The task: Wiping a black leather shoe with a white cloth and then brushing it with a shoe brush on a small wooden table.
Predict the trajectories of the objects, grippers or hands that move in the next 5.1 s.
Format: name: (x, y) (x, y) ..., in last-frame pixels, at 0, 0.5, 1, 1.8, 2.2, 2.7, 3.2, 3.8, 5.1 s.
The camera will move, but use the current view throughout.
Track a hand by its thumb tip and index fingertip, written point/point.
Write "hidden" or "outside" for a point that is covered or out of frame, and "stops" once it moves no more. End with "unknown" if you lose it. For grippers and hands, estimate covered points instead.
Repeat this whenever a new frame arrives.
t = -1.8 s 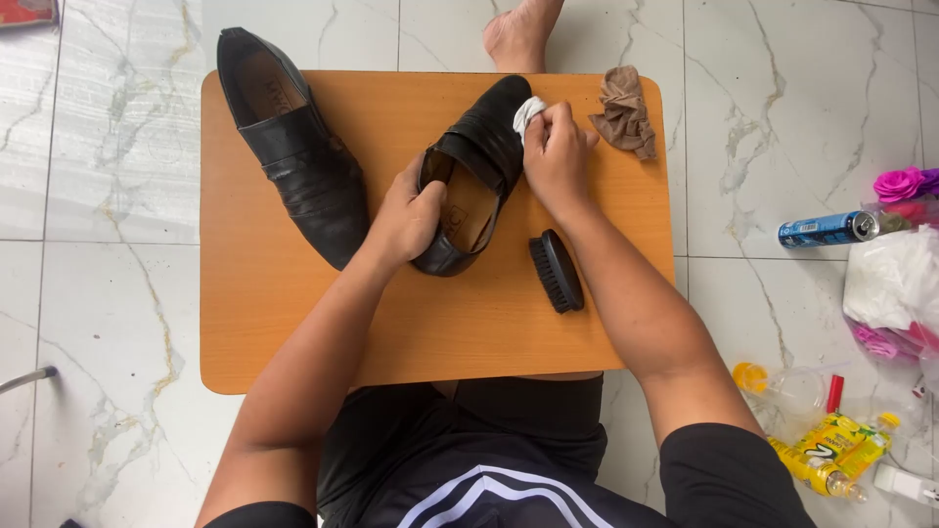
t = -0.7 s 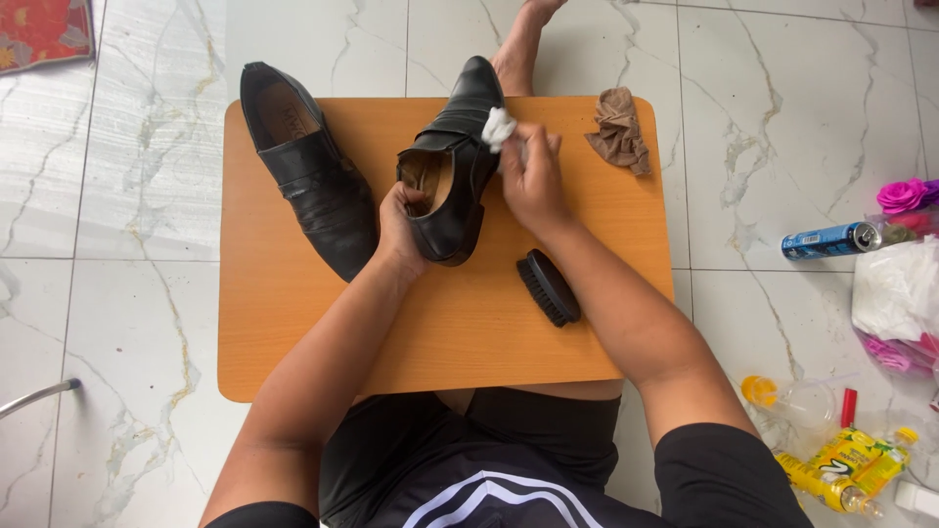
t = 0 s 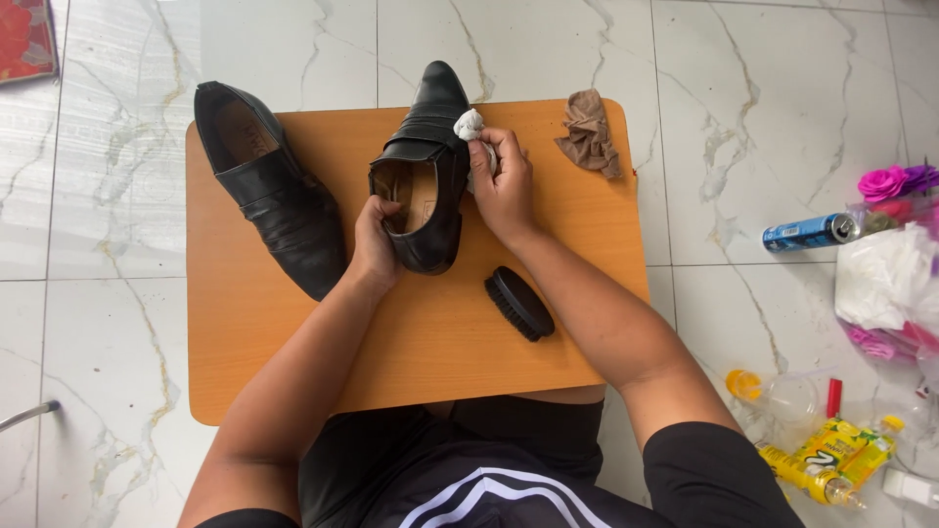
black leather shoe: (425, 164) (441, 151) (421, 153) (414, 151) (418, 154) stops
white cloth: (469, 128) (492, 114) (474, 147) (429, 212) (443, 200) (439, 251) (443, 248) (468, 178) (470, 164)
left hand: (398, 195)/(401, 203) (439, 226)/(416, 182) (408, 210)/(408, 186) (369, 198)/(394, 190) (373, 196)/(403, 185) (385, 188)/(400, 186) (391, 190)/(407, 191) (389, 182)/(407, 185) (385, 188)/(399, 193)
right hand: (471, 143)/(475, 140) (496, 132)/(486, 122) (478, 158)/(490, 169) (439, 220)/(456, 235) (452, 213)/(463, 211) (443, 243)/(449, 233) (449, 245)/(434, 243) (461, 181)/(459, 175) (471, 155)/(471, 167)

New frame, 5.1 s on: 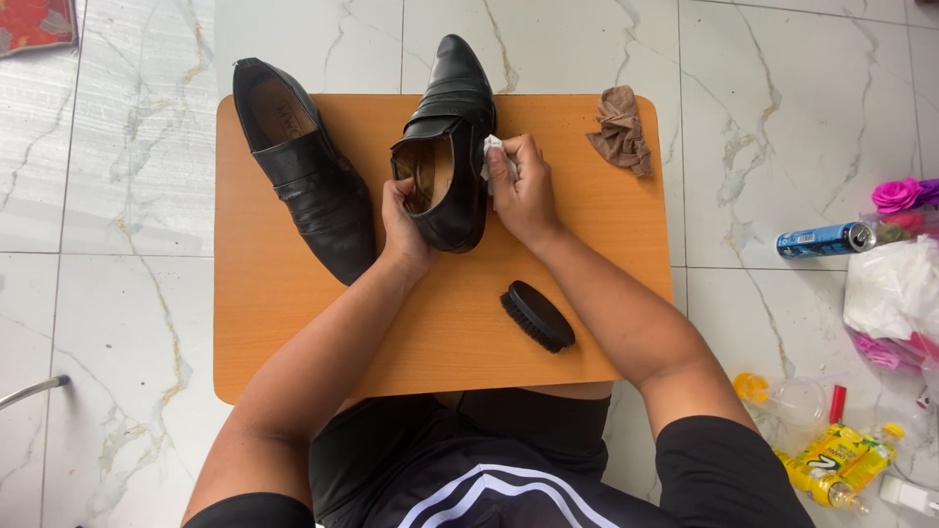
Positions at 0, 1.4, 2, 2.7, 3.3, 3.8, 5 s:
black leather shoe: (448, 144) (447, 145) (440, 144) (437, 139) (440, 140) (460, 145) (486, 151)
white cloth: (496, 157) (494, 155) (467, 193) (475, 170) (452, 226) (513, 148) (490, 162)
left hand: (409, 177)/(422, 183) (409, 175)/(422, 180) (400, 176)/(422, 178) (396, 171)/(417, 176) (401, 178)/(415, 180) (440, 209)/(436, 152) (465, 226)/(461, 161)
right hand: (497, 148)/(496, 160) (489, 153)/(485, 143) (468, 196)/(471, 198) (470, 175)/(475, 176) (454, 232)/(460, 225) (510, 146)/(504, 148) (498, 230)/(456, 185)

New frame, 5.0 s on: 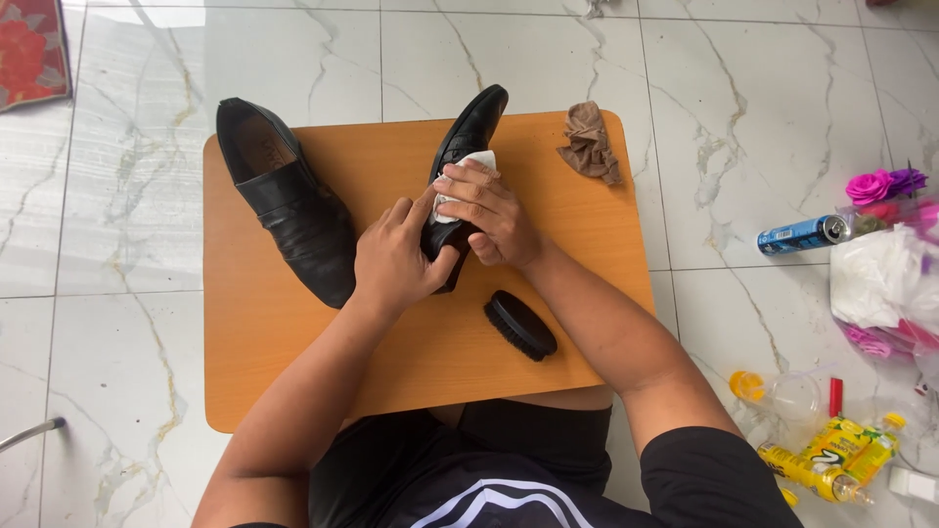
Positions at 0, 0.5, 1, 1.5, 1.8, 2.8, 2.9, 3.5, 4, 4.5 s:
black leather shoe: (461, 173) (457, 170) (473, 183) (458, 184) (463, 188) (449, 195) (448, 195) (454, 196) (455, 202) (450, 204)
white cloth: (464, 183) (501, 125) (524, 119) (477, 150) (481, 127) (463, 144) (464, 140) (477, 143) (464, 151) (456, 149)
left hand: (446, 245)/(438, 183) (423, 241)/(425, 183) (432, 239)/(445, 192) (429, 237)/(438, 190) (436, 241)/(443, 195) (419, 225)/(412, 255) stops
right hand: (475, 246)/(434, 206) (522, 157)/(505, 102) (522, 134)/(518, 114) (481, 180)/(469, 166) (485, 153)/(481, 125) (477, 160)/(467, 148) (478, 154)/(467, 145) (495, 153)/(480, 146) (471, 193)/(457, 188) (464, 182)/(453, 182)

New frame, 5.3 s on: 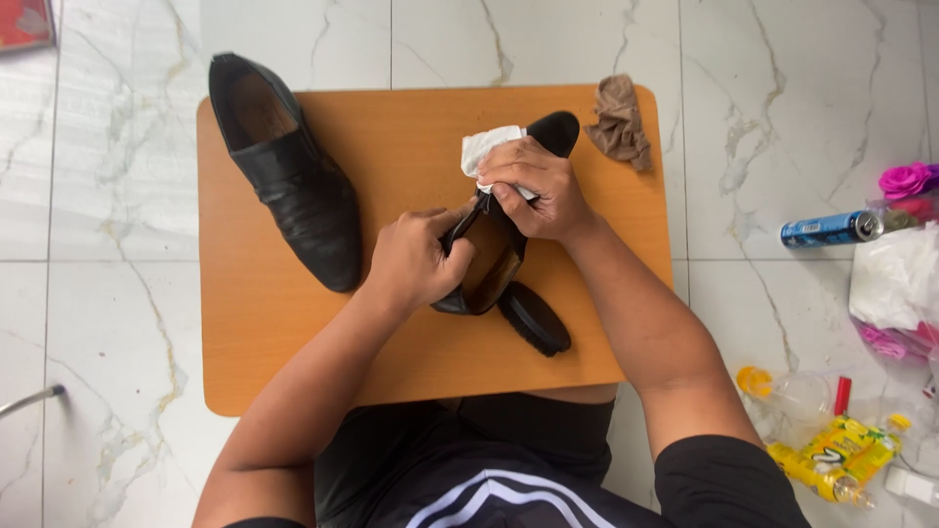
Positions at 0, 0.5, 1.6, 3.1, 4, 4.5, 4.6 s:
black leather shoe: (503, 214) (478, 202) (482, 203) (494, 182) (475, 197) stops
white cloth: (491, 153) (502, 108) (530, 113) (455, 191) (474, 176) (496, 125) (474, 133)
left hand: (460, 247)/(468, 221) (440, 238)/(436, 264) (445, 243)/(458, 225) (466, 257)/(455, 211) (428, 231)/(430, 251) (426, 229)/(423, 253) (426, 228)/(423, 252)
right hand: (494, 183)/(482, 184) (530, 129)/(519, 132) (516, 138)/(519, 102) (497, 243)/(461, 199) (495, 188)/(478, 172) (509, 131)/(508, 128) (501, 148)/(491, 136)

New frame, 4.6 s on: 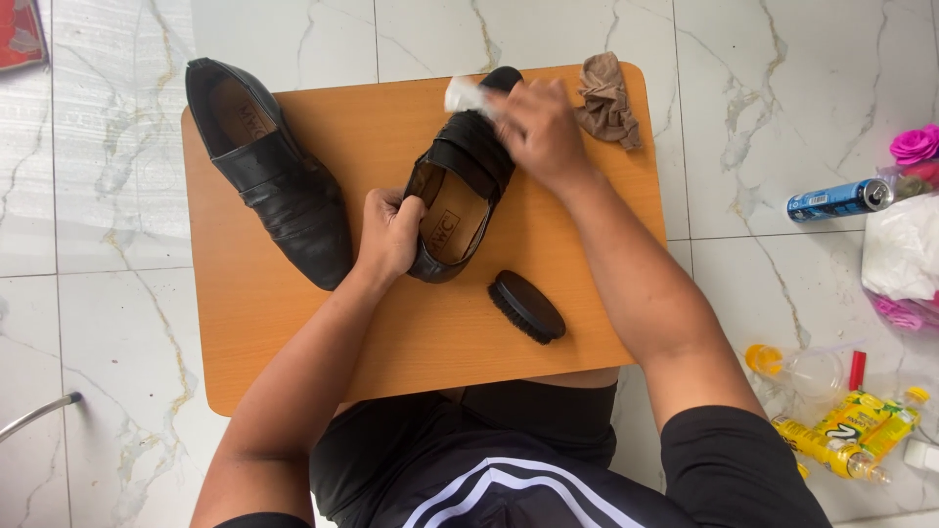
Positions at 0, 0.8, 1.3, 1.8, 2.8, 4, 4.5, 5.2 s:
black leather shoe: (462, 173) (436, 146) (433, 160) (416, 120) (393, 128) (423, 139) (426, 139) (410, 132)
white cloth: (468, 97) (495, 132) (463, 136) (432, 218) (445, 179) (464, 173) (471, 192) (479, 205)
left hand: (419, 206)/(416, 232) (399, 194)/(389, 217) (406, 201)/(406, 163) (384, 175)/(389, 187) (424, 204)/(435, 193) (450, 224)/(456, 201) (423, 209)/(410, 228) (401, 188)/(435, 184)
right hand: (498, 111)/(487, 98) (494, 125)/(492, 140) (475, 148)/(471, 143) (442, 235)/(439, 229) (435, 225)/(446, 173) (465, 189)/(458, 179) (464, 205)/(468, 204) (473, 199)/(476, 201)

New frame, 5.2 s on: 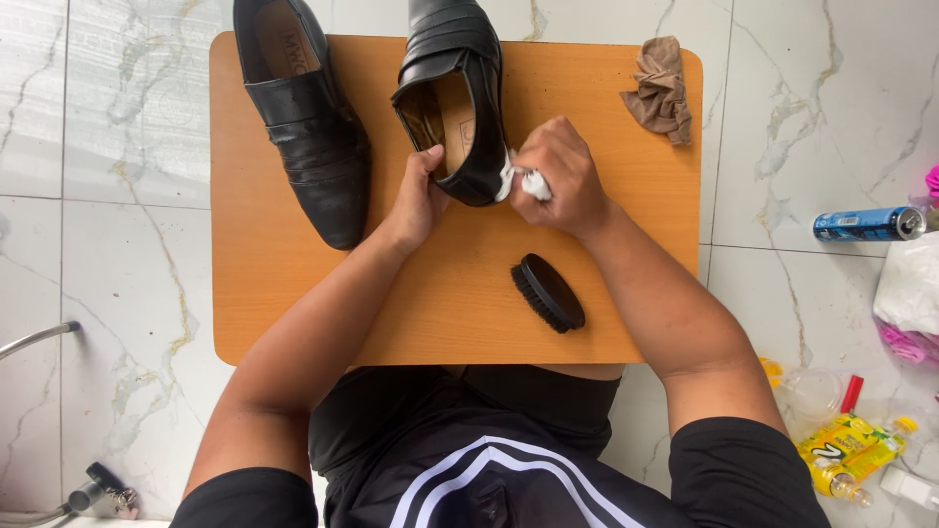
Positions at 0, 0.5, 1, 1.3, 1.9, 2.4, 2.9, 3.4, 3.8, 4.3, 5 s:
black leather shoe: (453, 88) (460, 88) (495, 67) (524, 83) (529, 77) (530, 87) (514, 85) (507, 89) (512, 86) (490, 100) (498, 90)
white cloth: (519, 177) (557, 111) (563, 89) (496, 104) (475, 182) (475, 164) (476, 146) (477, 128) (470, 139) (488, 134) (558, 80)
left hand: (436, 149)/(472, 149) (467, 162)/(407, 98) (448, 186)/(417, 102) (477, 194)/(441, 105) (480, 172)/(454, 97) (472, 159)/(451, 106) (461, 171)/(442, 108) (483, 192)/(445, 108) (484, 191)/(446, 108) (500, 182)/(436, 116) (467, 160)/(445, 129)
right hand: (514, 170)/(517, 172) (553, 102)/(564, 106) (542, 123)/(570, 42) (508, 157)/(484, 108) (484, 163)/(469, 154) (462, 182)/(441, 177) (454, 179)/(439, 151) (486, 136)/(477, 118) (475, 141)/(463, 116) (500, 119)/(489, 99) (574, 77)/(575, 53)

